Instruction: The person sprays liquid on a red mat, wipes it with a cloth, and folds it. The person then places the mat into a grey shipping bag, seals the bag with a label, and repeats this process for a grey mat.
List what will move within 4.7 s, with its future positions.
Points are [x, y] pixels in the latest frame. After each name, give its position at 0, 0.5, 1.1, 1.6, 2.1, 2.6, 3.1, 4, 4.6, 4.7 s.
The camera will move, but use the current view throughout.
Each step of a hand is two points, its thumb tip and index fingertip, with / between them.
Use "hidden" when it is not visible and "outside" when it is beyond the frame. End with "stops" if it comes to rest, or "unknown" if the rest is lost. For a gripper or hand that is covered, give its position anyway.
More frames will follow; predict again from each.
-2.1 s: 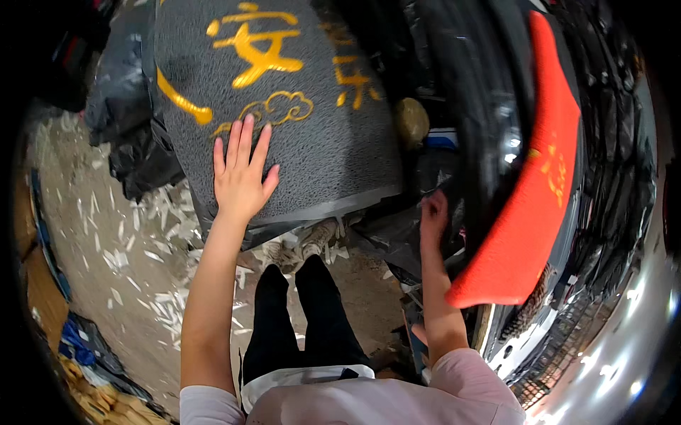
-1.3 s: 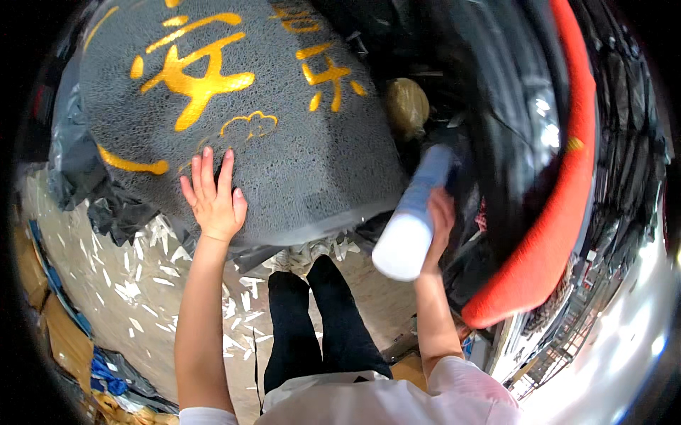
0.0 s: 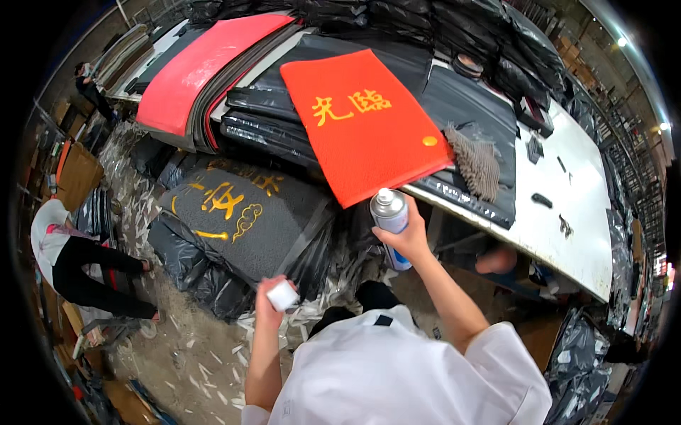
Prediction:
blue and white spray can: [394, 228] [408, 255] [392, 236] [445, 243] [434, 226] [448, 226] [442, 229] [374, 273] [350, 285] [346, 286]
white spray can cap: [282, 296] [361, 326] [360, 304] [289, 314] [341, 224] [329, 224] [328, 226] [337, 213] [314, 243] [305, 245]
red mat with gold characters: [364, 122] [364, 122] [364, 122] [364, 122] [369, 127] [364, 131] [364, 132] stops
left hand: [265, 277]/[281, 276] [375, 309]/[391, 285] [358, 288]/[349, 253] [302, 294]/[289, 290] [335, 197]/[342, 203] [321, 196]/[328, 206] [320, 199]/[329, 207] [315, 207]/[337, 196] [325, 249]/[323, 223] [314, 247]/[312, 222]
right hand: [376, 229]/[393, 193] [442, 249]/[398, 204] [419, 235]/[437, 176] [433, 228]/[462, 190] [425, 200]/[436, 174] [439, 190]/[447, 173] [435, 189]/[446, 172] [365, 265]/[355, 240] [326, 275]/[328, 258] [318, 274]/[321, 257]

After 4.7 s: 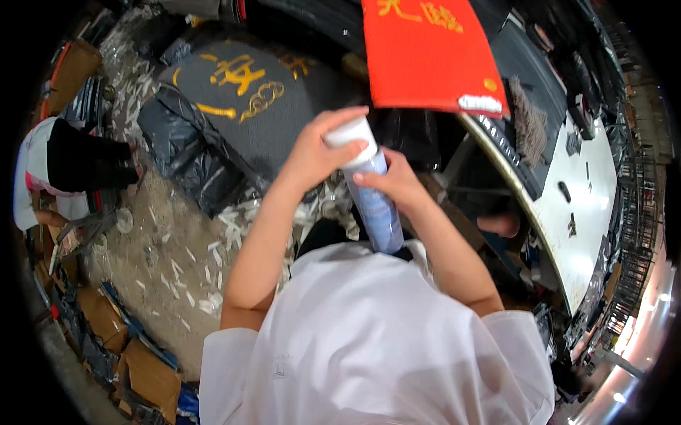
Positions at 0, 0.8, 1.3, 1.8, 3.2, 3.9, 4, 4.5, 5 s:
blue and white spray can: [375, 200] [364, 205] [362, 206] [363, 208] [343, 74] [354, 45] [360, 43] hidden hidden
white spray can cap: [350, 138] [343, 143] [336, 147] [339, 153] [345, 108] [369, 25] [378, 21] hidden hidden
left hand: [357, 144]/[362, 113] [355, 148]/[358, 115] [351, 157]/[355, 120] [354, 163]/[353, 126] [293, 144]/[281, 122] [289, 151]/[277, 137] [287, 149]/[276, 135] [284, 150]/[276, 132] [372, 82]/[363, 77]
right hand: [352, 178]/[355, 158] [339, 183]/[344, 165] [335, 192]/[340, 171] [335, 198]/[340, 174] [347, 100]/[343, 83] [349, 35]/[369, 30] [355, 32]/[381, 29] [377, 159]/[379, 144] [519, 131]/[529, 130]

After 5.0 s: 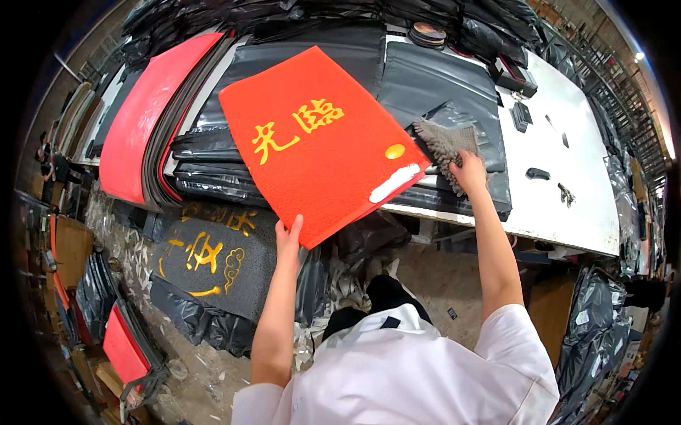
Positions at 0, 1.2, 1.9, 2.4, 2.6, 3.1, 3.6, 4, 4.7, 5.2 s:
red mat with gold characters: [316, 143] [326, 141] [331, 146] stops
grey chenille cloth: [447, 147] [381, 208] [371, 246] [391, 192] [421, 163] [410, 190] [413, 184] [453, 146] [423, 162] [461, 151]
left hand: [297, 221]/[291, 215] [319, 175]/[307, 151] [319, 173]/[307, 149] unknown
right hand: [455, 160]/[465, 150] [384, 223]/[365, 203] [386, 244]/[373, 229] [393, 211]/[380, 189] [416, 183]/[402, 171] [406, 210]/[394, 189] [424, 189]/[410, 181] [439, 164]/[431, 160] [429, 184]/[415, 176] [452, 166]/[444, 147]

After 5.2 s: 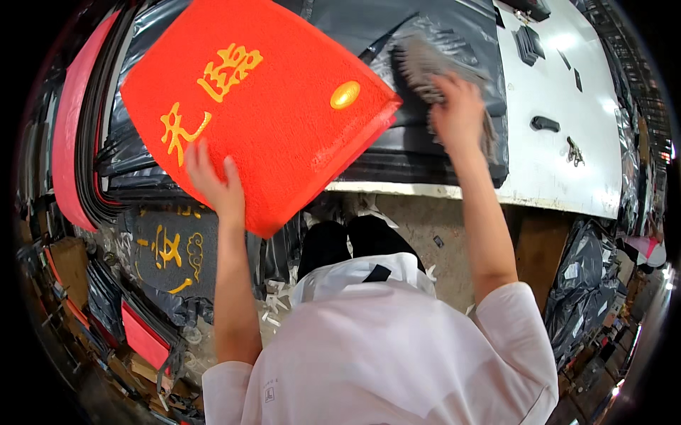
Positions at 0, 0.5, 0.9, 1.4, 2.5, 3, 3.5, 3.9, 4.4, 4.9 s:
grey chenille cloth: [445, 90] [434, 105] [353, 192] [289, 203] [384, 125] [333, 156] [362, 141] [348, 164] [405, 108] [375, 123]
left hand: [226, 164]/[199, 149] [184, 167]/[166, 162] [260, 109]/[244, 85] [255, 110]/[242, 88] [254, 111]/[245, 91] [252, 109]/[243, 89] [249, 113]/[241, 92] stops
right hand: [430, 111]/[418, 84] [416, 116]/[435, 99] [356, 215]/[330, 192] [315, 223]/[281, 209] [376, 148]/[357, 130] [321, 179]/[301, 159] [360, 163]/[344, 149] [366, 174]/[344, 161] [393, 120]/[383, 89] [380, 153]/[354, 138]

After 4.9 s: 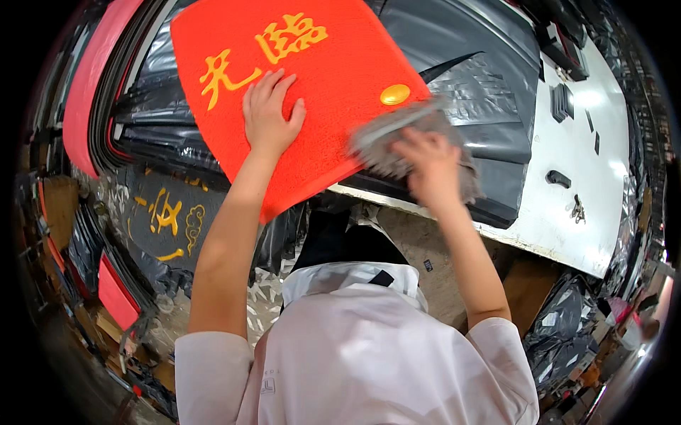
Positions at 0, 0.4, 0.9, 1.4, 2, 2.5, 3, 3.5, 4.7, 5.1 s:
red mat with gold characters: [298, 96] [272, 85] [272, 85] [272, 85] [276, 82] [301, 76] [296, 75] [300, 72] [317, 70] [315, 72]
grey chenille cloth: [415, 143] [439, 142] [440, 142] [444, 140] [370, 163] [358, 175] [404, 121] [441, 136] [420, 150] [377, 182]
left hand: [298, 97]/[294, 76] [183, 374]/[213, 371] [316, 353]/[319, 345] unknown
right hand: [411, 172]/[392, 151] [433, 164]/[420, 130] [434, 162]/[423, 129] [439, 158]/[428, 126] [384, 187]/[362, 165] [379, 187]/[357, 174] [388, 148]/[368, 135] [402, 161]/[404, 130] [387, 145]/[382, 132] [356, 170]/[348, 158]

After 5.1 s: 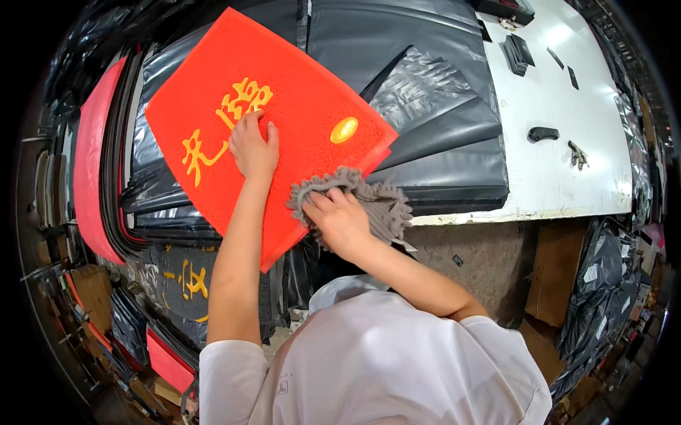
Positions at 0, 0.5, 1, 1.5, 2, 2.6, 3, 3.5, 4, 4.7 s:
red mat with gold characters: [264, 134] [259, 136] [257, 137] [259, 139] [260, 140] [263, 136] [265, 137] [263, 144] [271, 151] [260, 146]
grey chenille cloth: [353, 207] [399, 155] [415, 123] [392, 136] [421, 153] [380, 173] [447, 128] [400, 182] [459, 144] [397, 160]
right hand: [331, 204]/[321, 195] [366, 162]/[359, 159] [373, 136]/[365, 129] [379, 131]/[368, 119] [389, 158]/[381, 154] [365, 165]/[353, 161] [423, 110]/[419, 96] [369, 186]/[366, 182] [408, 129]/[410, 125] [364, 144]/[360, 131]

